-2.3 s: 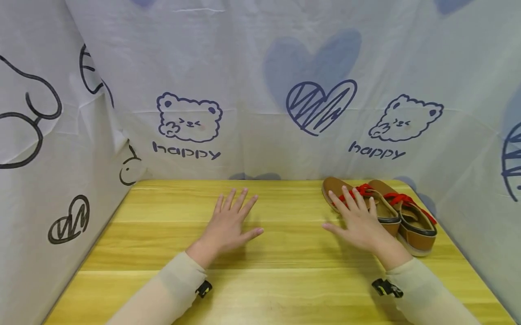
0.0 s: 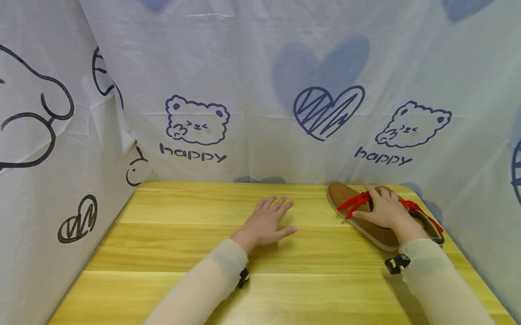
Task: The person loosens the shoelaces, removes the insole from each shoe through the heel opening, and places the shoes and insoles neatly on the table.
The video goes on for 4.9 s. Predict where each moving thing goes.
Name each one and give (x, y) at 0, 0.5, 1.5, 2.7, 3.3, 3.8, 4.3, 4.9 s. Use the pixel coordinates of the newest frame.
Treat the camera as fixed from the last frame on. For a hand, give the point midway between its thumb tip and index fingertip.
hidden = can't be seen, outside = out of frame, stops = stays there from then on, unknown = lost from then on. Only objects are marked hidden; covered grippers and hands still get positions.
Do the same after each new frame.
brown shoe with red laces: (366, 214) (365, 214) (358, 218) (339, 228) (335, 231) (330, 232) (315, 234) (291, 237)
right hand: (352, 196) (352, 201) (345, 205) (330, 216) (325, 221) (322, 223) (307, 226) (285, 230)

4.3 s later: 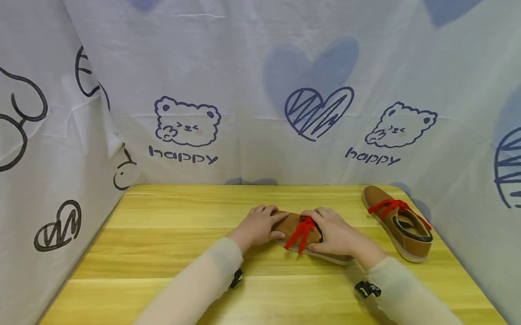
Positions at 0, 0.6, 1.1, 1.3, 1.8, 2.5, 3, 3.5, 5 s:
brown shoe with red laces: (309, 235) (285, 240) (275, 243) (276, 242) (276, 241) (273, 243) stops
left hand: (285, 221) (262, 228) (251, 233) (251, 231) (250, 232) (246, 235) stops
right hand: (300, 226) (278, 232) (269, 234) (274, 232) (301, 232) (297, 233) (297, 232) (285, 217) (271, 196)

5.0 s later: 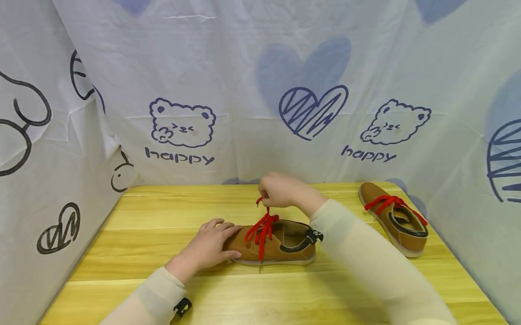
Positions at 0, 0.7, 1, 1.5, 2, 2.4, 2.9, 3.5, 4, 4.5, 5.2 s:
right hand: (267, 196) (262, 198) (257, 219) (262, 198) (258, 178) (259, 202) (258, 226) (259, 228) (265, 184) (268, 160) (254, 205)

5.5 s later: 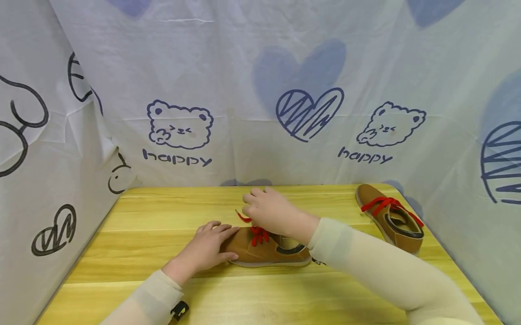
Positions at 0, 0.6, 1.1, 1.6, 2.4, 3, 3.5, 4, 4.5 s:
right hand: (250, 216) (251, 228) (252, 202) (252, 165) (250, 146) (249, 174) (259, 194) (263, 212) (262, 223)

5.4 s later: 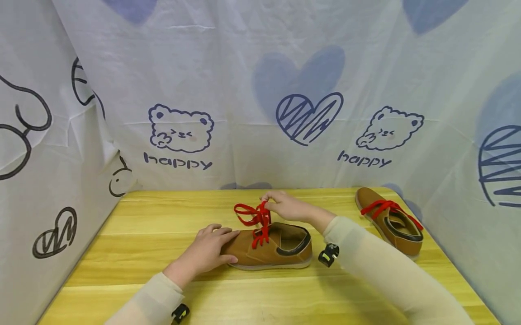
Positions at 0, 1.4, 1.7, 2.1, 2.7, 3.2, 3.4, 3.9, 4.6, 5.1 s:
right hand: (263, 203) (330, 170) (315, 183) (301, 197) (296, 211) (296, 215) (299, 203) (320, 165) (317, 150) (298, 163)

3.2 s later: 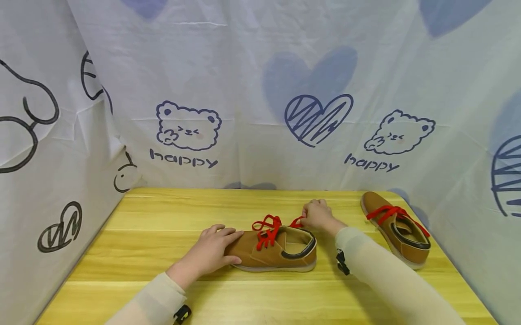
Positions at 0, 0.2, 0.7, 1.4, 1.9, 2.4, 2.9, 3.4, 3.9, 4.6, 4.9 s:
right hand: (300, 217) (304, 204) (327, 167) (324, 152) (305, 164) (303, 175) (298, 189) (295, 208) (294, 221) (297, 231) (298, 236)

